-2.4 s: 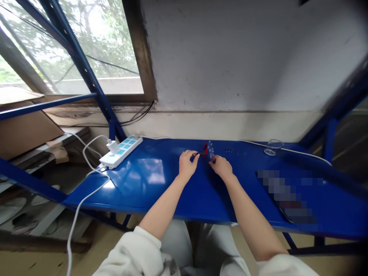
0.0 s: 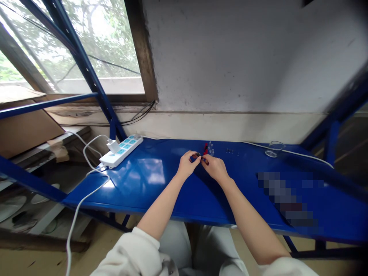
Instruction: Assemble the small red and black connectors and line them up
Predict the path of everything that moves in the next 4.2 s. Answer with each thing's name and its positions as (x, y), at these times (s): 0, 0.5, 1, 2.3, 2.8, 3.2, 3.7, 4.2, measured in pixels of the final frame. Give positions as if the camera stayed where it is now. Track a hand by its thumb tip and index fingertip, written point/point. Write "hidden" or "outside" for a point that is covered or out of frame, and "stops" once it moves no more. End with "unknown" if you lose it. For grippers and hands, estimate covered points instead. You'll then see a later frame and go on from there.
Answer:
small black connector: (196, 156) (190, 154) (170, 153) stops
small red connector: (205, 153) (205, 153) (205, 153) (205, 153) (206, 154) (200, 157) stops
left hand: (200, 157)/(200, 156) (197, 157)/(193, 158) (172, 157)/(169, 158) (194, 160)/(194, 156) (205, 158)/(206, 153) (199, 157)/(198, 157) (197, 160)/(196, 158) (195, 157)/(195, 154)
right hand: (203, 160)/(203, 161) (200, 160)/(200, 158) (203, 159)/(202, 158) (212, 161)/(214, 159) (212, 160)/(213, 159) (212, 159)/(213, 158) (206, 163)/(206, 164) (203, 164)/(203, 165)

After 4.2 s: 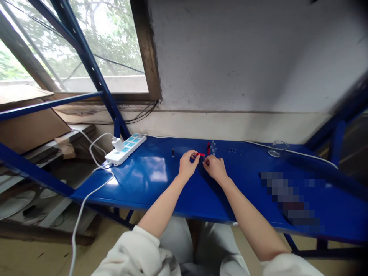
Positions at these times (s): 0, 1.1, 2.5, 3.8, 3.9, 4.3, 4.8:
small red connector: (201, 155) (202, 158) (177, 153) hidden hidden (177, 152) (177, 152)
left hand: (198, 156)/(198, 153) (202, 159)/(203, 158) (176, 149)/(176, 149) (188, 143)/(189, 141) (197, 149)/(200, 146) (206, 157)/(211, 147) (202, 150)/(202, 150)
right hand: (205, 162)/(205, 163) (206, 160)/(205, 161) (206, 159)/(206, 162) (211, 160)/(211, 159) (211, 160)/(212, 157) stops

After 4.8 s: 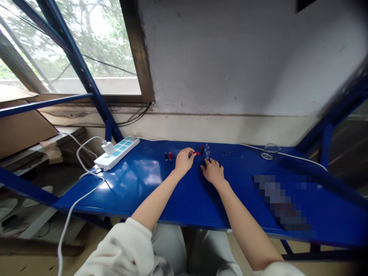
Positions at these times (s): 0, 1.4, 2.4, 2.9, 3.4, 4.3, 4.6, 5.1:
small red connector: (197, 154) (191, 157) (195, 159) (196, 158) (180, 148) (174, 156) stops
left hand: (195, 154)/(195, 153) (188, 158)/(187, 157) (194, 160)/(192, 158) (195, 159)/(195, 159) (179, 147)/(180, 146) (173, 153)/(175, 152) (173, 153)/(175, 152) (198, 158)/(202, 149)
right hand: (202, 165)/(205, 159) (206, 156)/(204, 154) (202, 161)/(198, 154) (202, 164)/(199, 153) (199, 165)/(195, 154) (198, 164)/(194, 156) (198, 164)/(194, 157) (206, 163)/(206, 158)

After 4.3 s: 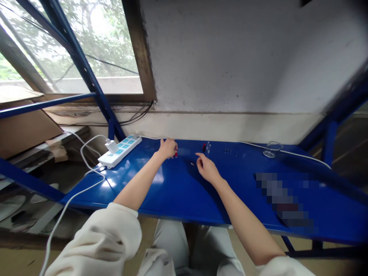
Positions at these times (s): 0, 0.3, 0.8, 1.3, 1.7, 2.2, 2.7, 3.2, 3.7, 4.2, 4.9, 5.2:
small black connector: (204, 150) (204, 150) (204, 150) (205, 148) (203, 150) (194, 156) (191, 155) (191, 155) (192, 156) (191, 156) (196, 159) (197, 160)
left hand: (175, 151)/(176, 151) (175, 152)/(177, 150) (200, 156)/(204, 147) (202, 153)/(206, 146) (203, 151)/(205, 150) (195, 156)/(195, 155) (193, 156)/(192, 154) (190, 155)/(190, 154) (191, 155)/(190, 154) (193, 156)/(192, 154) (196, 161)/(195, 160) (196, 160)/(194, 158)
right hand: (199, 162)/(195, 154) (199, 162)/(195, 155) (208, 161)/(207, 156) (209, 161)/(209, 158) (209, 161)/(210, 158) (209, 156)/(211, 154) (207, 153)/(210, 152) (204, 160)/(204, 160) (202, 162)/(202, 163) (204, 161)/(203, 161) (202, 162)/(201, 163) (201, 163)/(200, 163)

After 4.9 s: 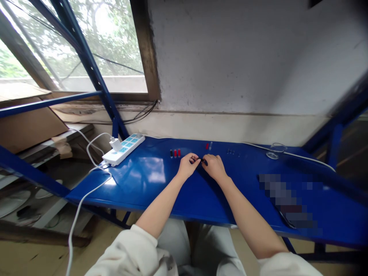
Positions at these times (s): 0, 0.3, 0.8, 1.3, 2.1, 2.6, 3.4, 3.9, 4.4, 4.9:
small black connector: (200, 159) (201, 160) (189, 152) (183, 152) stops
small red connector: (208, 146) (208, 146) (208, 146) (208, 146) (208, 146) (206, 146) (201, 159) (201, 162) (196, 154) (198, 155)
clear plastic connector sleeve: (211, 145) (211, 145) (211, 145) (211, 145) (211, 145) hidden hidden hidden (204, 154) (204, 155)
left hand: (200, 160)/(199, 159) (199, 160)/(198, 158) (177, 149)/(177, 150) (177, 149)/(178, 150) (196, 157)/(197, 157) (195, 157)/(197, 158) (197, 158)/(198, 157) (198, 163)/(199, 161) (193, 155)/(193, 154) (194, 155)/(193, 154)
right hand: (205, 162)/(204, 162) (204, 163)/(203, 163) (189, 157)/(190, 157) (184, 156)/(185, 156) (208, 151)/(213, 149) (205, 148)/(206, 148) (203, 162)/(202, 161) (202, 162)/(202, 163) (204, 158)/(204, 159) (205, 158)/(202, 157)

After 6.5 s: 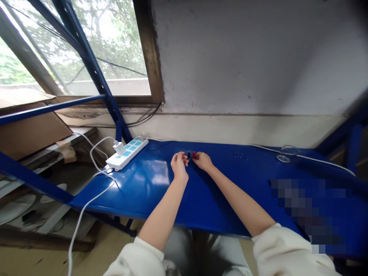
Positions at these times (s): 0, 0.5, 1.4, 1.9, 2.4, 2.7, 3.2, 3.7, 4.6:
small red connector: (194, 156) (195, 155) (195, 155) (200, 156) (206, 157) (207, 158) (203, 156) (204, 157) (203, 161)
clear plastic connector sleeve: hidden hidden (194, 158) hidden hidden hidden hidden hidden (206, 155)
left hand: (182, 153)/(184, 154) (193, 155)/(195, 157) (201, 165)/(200, 155) (198, 161)/(194, 149) (201, 157)/(202, 155) (203, 158)/(204, 156) (198, 155)/(199, 154) (202, 156)/(201, 153) (205, 160)/(204, 161)
right hand: (194, 159)/(195, 160) (198, 163)/(199, 159) (211, 163)/(208, 165) (210, 163)/(207, 165) (214, 156)/(212, 162) (215, 155)/(213, 164) (210, 159)/(209, 157) (209, 160)/(206, 159) (207, 162)/(205, 162)

